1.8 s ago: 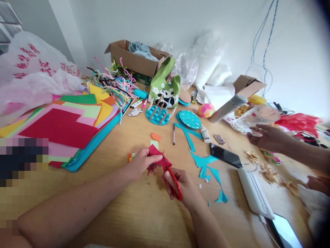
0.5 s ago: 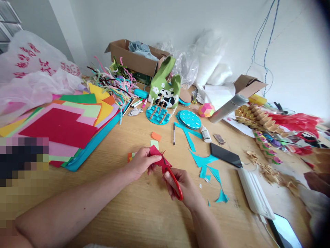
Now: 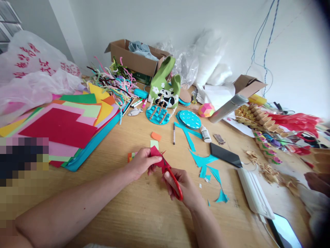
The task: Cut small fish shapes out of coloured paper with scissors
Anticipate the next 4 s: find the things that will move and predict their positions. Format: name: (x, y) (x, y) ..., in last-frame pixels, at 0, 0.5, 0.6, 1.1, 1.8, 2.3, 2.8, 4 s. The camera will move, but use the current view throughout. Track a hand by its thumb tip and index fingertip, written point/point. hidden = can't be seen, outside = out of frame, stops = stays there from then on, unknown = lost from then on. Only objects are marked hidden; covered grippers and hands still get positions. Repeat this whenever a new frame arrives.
red paper fish cutout: (158, 157) (158, 158) (158, 158) (158, 158) (159, 160) (159, 163) (158, 165) (158, 166)

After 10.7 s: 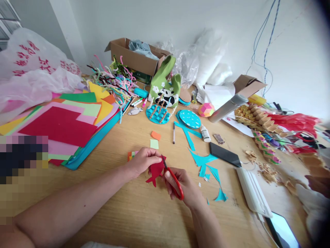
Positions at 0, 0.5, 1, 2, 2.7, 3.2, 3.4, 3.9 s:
red-handled scissors: (173, 178) (173, 177) (178, 173) (185, 167) (186, 168) (169, 175) stops
red paper fish cutout: (156, 169) (155, 167) (162, 157) (165, 153) (164, 157) (155, 146) stops
left hand: (163, 160)/(162, 163) (163, 159)/(161, 161) (165, 162)/(164, 163) (164, 156)/(158, 157) (171, 163)/(168, 165) (161, 150)/(160, 153) (162, 150)/(160, 153) (164, 152)/(162, 154)
right hand: (162, 173)/(164, 183) (165, 172)/(165, 183) (171, 163)/(168, 177) (179, 158)/(174, 168) (174, 161)/(174, 164) (162, 168)/(159, 179) stops

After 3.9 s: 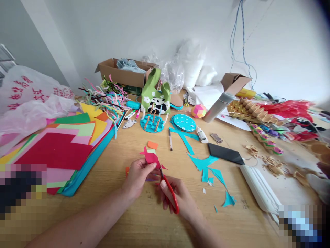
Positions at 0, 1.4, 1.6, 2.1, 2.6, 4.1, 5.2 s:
red-handled scissors: (168, 187) (168, 186) (168, 186) (168, 185) (170, 187) (170, 195) (170, 197)
red paper fish cutout: (152, 159) (152, 160) (152, 160) (153, 159) (152, 157) (155, 163) (155, 165)
left hand: (159, 163)/(158, 165) (160, 163)/(161, 166) (160, 164)/(161, 165) (161, 164)/(162, 166) (160, 162)/(159, 164) (158, 171)/(157, 172) (157, 174)/(155, 176)
right hand: (158, 180)/(161, 193) (159, 181)/(163, 193) (159, 181)/(163, 193) (159, 181)/(164, 192) (160, 182)/(161, 194) (157, 196)/(166, 202) (158, 198)/(166, 206)

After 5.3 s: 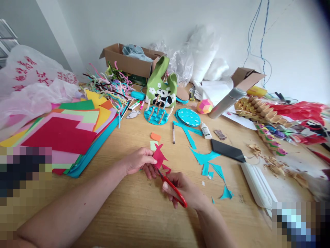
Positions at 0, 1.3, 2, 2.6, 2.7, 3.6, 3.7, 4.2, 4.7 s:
red-handled scissors: (171, 186) (171, 186) (174, 180) (182, 170) (182, 169) (172, 177) stops
red paper fish cutout: (158, 156) (158, 157) (156, 150) (165, 172) (165, 171) (160, 157) stops
left hand: (159, 164)/(158, 166) (160, 165)/(158, 167) (159, 156)/(158, 158) (172, 173)/(168, 175) (172, 171)/(168, 172) (163, 156)/(162, 157) stops
right hand: (160, 186)/(166, 194) (159, 189)/(170, 194) (164, 179)/(171, 188) (167, 170)/(171, 170) (169, 168)/(171, 171) (164, 169)/(163, 179) (164, 169)/(162, 179) (163, 170)/(164, 181) (163, 171)/(166, 181)

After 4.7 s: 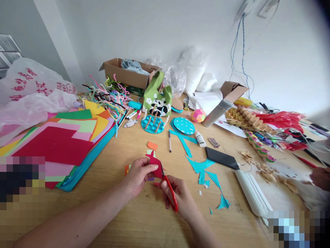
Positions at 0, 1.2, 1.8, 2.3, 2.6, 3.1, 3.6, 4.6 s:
red-handled scissors: (169, 186) (168, 187) (168, 187) (168, 187) (169, 186) (169, 187) (169, 186) (187, 175)
red paper fish cutout: (156, 166) (155, 166) (155, 167) (155, 168) (155, 167) (154, 168) (154, 168) (165, 170)
right hand: (160, 181)/(163, 192) (159, 181)/(162, 192) (159, 181)/(163, 192) (159, 181)/(162, 192) (159, 181)/(162, 192) (159, 181)/(163, 193) (159, 182)/(163, 193) (173, 173)/(175, 171)

